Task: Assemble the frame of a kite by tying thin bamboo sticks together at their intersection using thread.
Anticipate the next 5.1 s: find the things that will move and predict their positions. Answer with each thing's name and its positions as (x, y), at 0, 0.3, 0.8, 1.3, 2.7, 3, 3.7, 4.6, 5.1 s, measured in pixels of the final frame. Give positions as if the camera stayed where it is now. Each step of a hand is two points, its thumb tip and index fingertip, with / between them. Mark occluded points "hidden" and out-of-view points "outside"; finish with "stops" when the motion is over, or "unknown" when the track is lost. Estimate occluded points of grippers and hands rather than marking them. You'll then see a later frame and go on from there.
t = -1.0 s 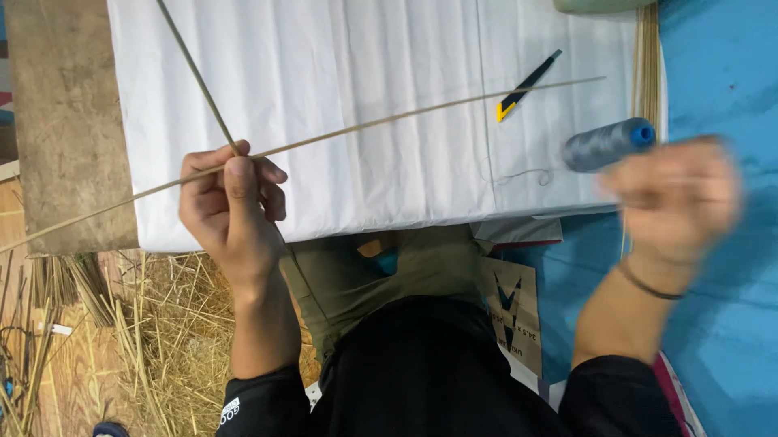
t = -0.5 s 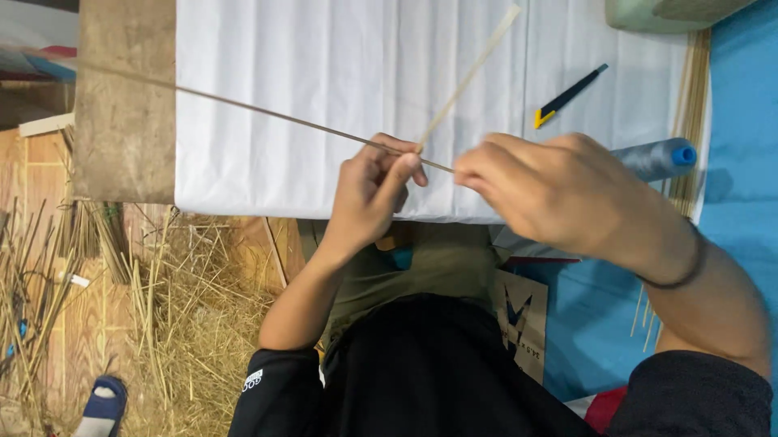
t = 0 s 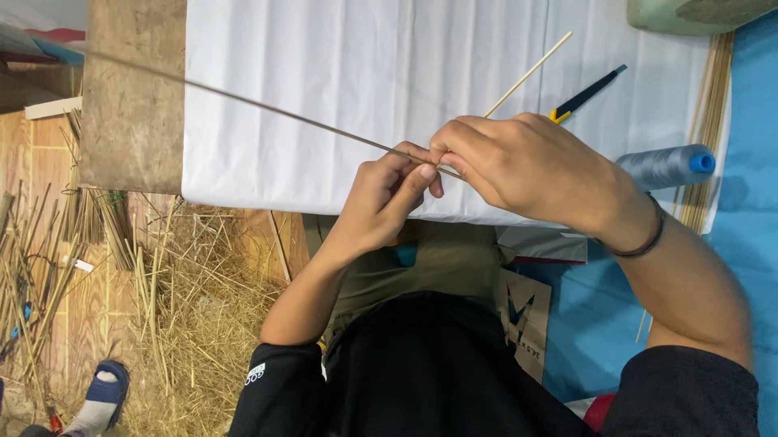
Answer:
crossed bamboo stick kite frame: (435, 165) (433, 164) (433, 164) (433, 165) (314, 124) (186, 91) (384, 185) (330, 110) (336, 110)
thin grey thread strand: hidden hidden hidden hidden hidden hidden hidden (519, 154) (409, 167)
left hand: (431, 167)/(441, 169) (431, 166)/(441, 172) (430, 165)/(440, 173) (421, 165)/(441, 177) (320, 128)/(331, 125) (187, 91)/(199, 88) (380, 181)/(380, 187) (323, 118)/(332, 102) (327, 119)/(334, 105)
right hand: (444, 168)/(449, 155) (444, 173)/(442, 163) (439, 166)/(436, 163) (441, 171)/(442, 172) (518, 147)/(506, 130) (562, 170)/(553, 160) unknown

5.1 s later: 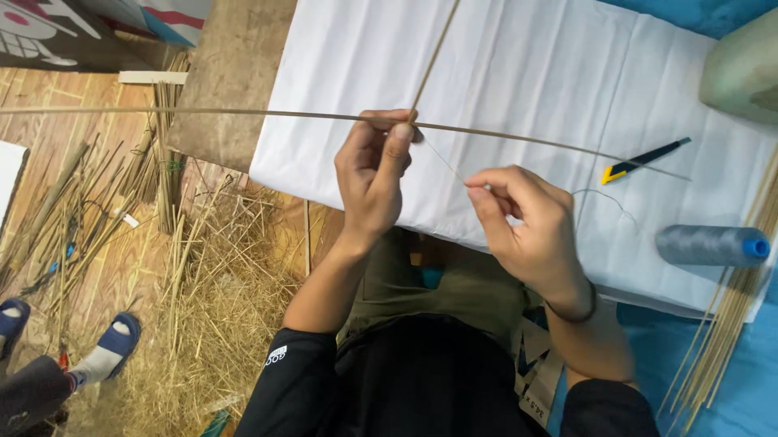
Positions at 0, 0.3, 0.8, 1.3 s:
crossed bamboo stick kite frame: (411, 121) (392, 107) (427, 144) (416, 126)
thin grey thread strand: (467, 185) (498, 200) (524, 184) (546, 171)
left hand: (402, 127)/(409, 116) (386, 110)/(394, 104) (422, 140)/(425, 144) (411, 134)/(421, 135)
right hand: (473, 188)/(474, 182) (502, 206)/(509, 200) (649, 187)/(655, 166) (527, 108)/(525, 109)

